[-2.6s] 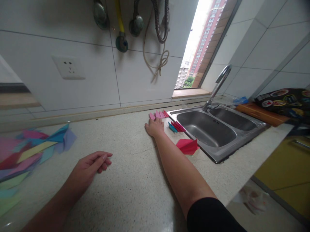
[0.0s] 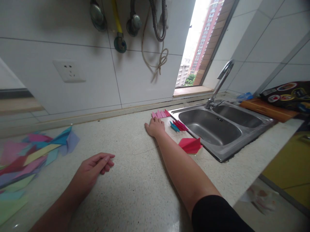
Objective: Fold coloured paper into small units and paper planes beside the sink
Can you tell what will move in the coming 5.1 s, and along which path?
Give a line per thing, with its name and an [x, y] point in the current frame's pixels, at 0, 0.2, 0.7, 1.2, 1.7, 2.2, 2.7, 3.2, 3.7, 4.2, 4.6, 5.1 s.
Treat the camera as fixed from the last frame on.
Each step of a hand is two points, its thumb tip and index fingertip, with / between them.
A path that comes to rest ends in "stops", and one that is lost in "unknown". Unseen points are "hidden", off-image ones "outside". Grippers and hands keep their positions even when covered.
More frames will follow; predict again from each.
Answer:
left hand: [110, 158]/[114, 158] [110, 158]/[114, 158] [110, 158]/[114, 158] [110, 158]/[114, 157] [110, 157]/[113, 158] [110, 159]/[114, 157] [109, 163]/[113, 161] [112, 164]/[118, 161] [114, 172]/[120, 169] [107, 176]/[112, 170] [45, 152]/[50, 144] [40, 158]/[36, 154]
right hand: [146, 123]/[152, 119] [146, 123]/[153, 120] [146, 123]/[153, 120] [145, 123]/[152, 119] [146, 123]/[152, 119] [119, 136]/[122, 129] [104, 174]/[105, 163] [113, 162]/[110, 157] [116, 160]/[107, 160] [116, 158]/[108, 158] [113, 158]/[108, 159] [108, 159]/[107, 159]

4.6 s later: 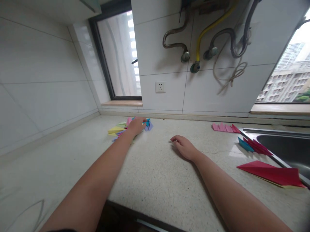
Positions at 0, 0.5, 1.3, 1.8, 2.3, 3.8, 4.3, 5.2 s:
small yellow paper plane: [140, 126] [140, 126] [145, 124] [168, 134] [171, 141] stops
left hand: [146, 124]/[147, 122] [141, 128]/[139, 126] [143, 125]/[142, 126] [167, 136]/[167, 136] [170, 141]/[169, 142] stops

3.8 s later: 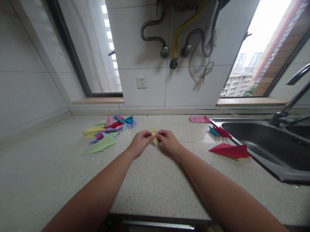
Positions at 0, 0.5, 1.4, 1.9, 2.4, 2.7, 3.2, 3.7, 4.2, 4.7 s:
small yellow paper plane: [155, 137] [155, 136] [155, 136] [155, 137] [155, 137] [153, 135] [154, 135] [153, 135] [153, 132] [151, 130]
left hand: [155, 137]/[154, 137] [156, 137]/[154, 137] [155, 136]/[153, 137] [155, 138]/[154, 136] [155, 137]/[153, 135] [154, 136]/[152, 134] [155, 137]/[152, 135] [154, 136]/[152, 134] [154, 136]/[152, 134] [152, 133]/[151, 131]

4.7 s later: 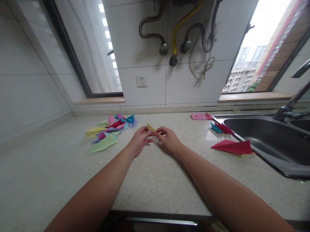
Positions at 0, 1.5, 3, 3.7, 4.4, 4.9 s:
right hand: [155, 134]/[155, 134] [157, 131]/[155, 128] [157, 133]/[154, 129] [158, 132]/[155, 128] [158, 132]/[159, 129] [157, 133]/[157, 133]

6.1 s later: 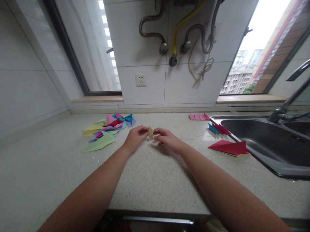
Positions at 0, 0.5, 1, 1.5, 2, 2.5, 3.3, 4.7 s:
small yellow paper plane: [151, 132] [151, 134] [153, 133] [154, 136] [153, 132] [149, 128] [157, 125] [209, 129]
left hand: [150, 133]/[150, 131] [151, 134]/[152, 131] [150, 129]/[155, 129] [153, 134]/[154, 132] [152, 133]/[152, 130] [148, 129]/[147, 126] [148, 128]/[149, 128] [157, 136]/[158, 139]
right hand: [154, 138]/[151, 134] [154, 139]/[150, 137] [155, 134]/[155, 133] [154, 134]/[155, 132] [155, 132]/[156, 133] [156, 135]/[156, 137] [166, 132]/[166, 133] [216, 133]/[219, 135]

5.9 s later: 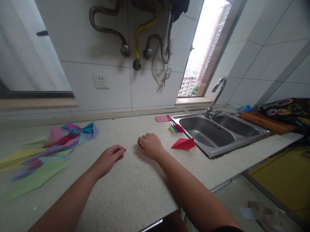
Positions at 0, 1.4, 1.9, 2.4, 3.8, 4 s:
small red paper plane: [65, 139] [65, 139] [65, 139] [70, 135] [85, 122] [114, 133]
left hand: [125, 150]/[127, 152] [109, 145]/[112, 144] [40, 141]/[44, 140] [71, 135]/[72, 135] [84, 126]/[82, 123] [112, 136]/[107, 129]
right hand: [139, 145]/[140, 144] [118, 145]/[117, 149] [118, 145]/[118, 150] [118, 145]/[118, 150] [119, 145]/[119, 149] [123, 138]/[122, 139]

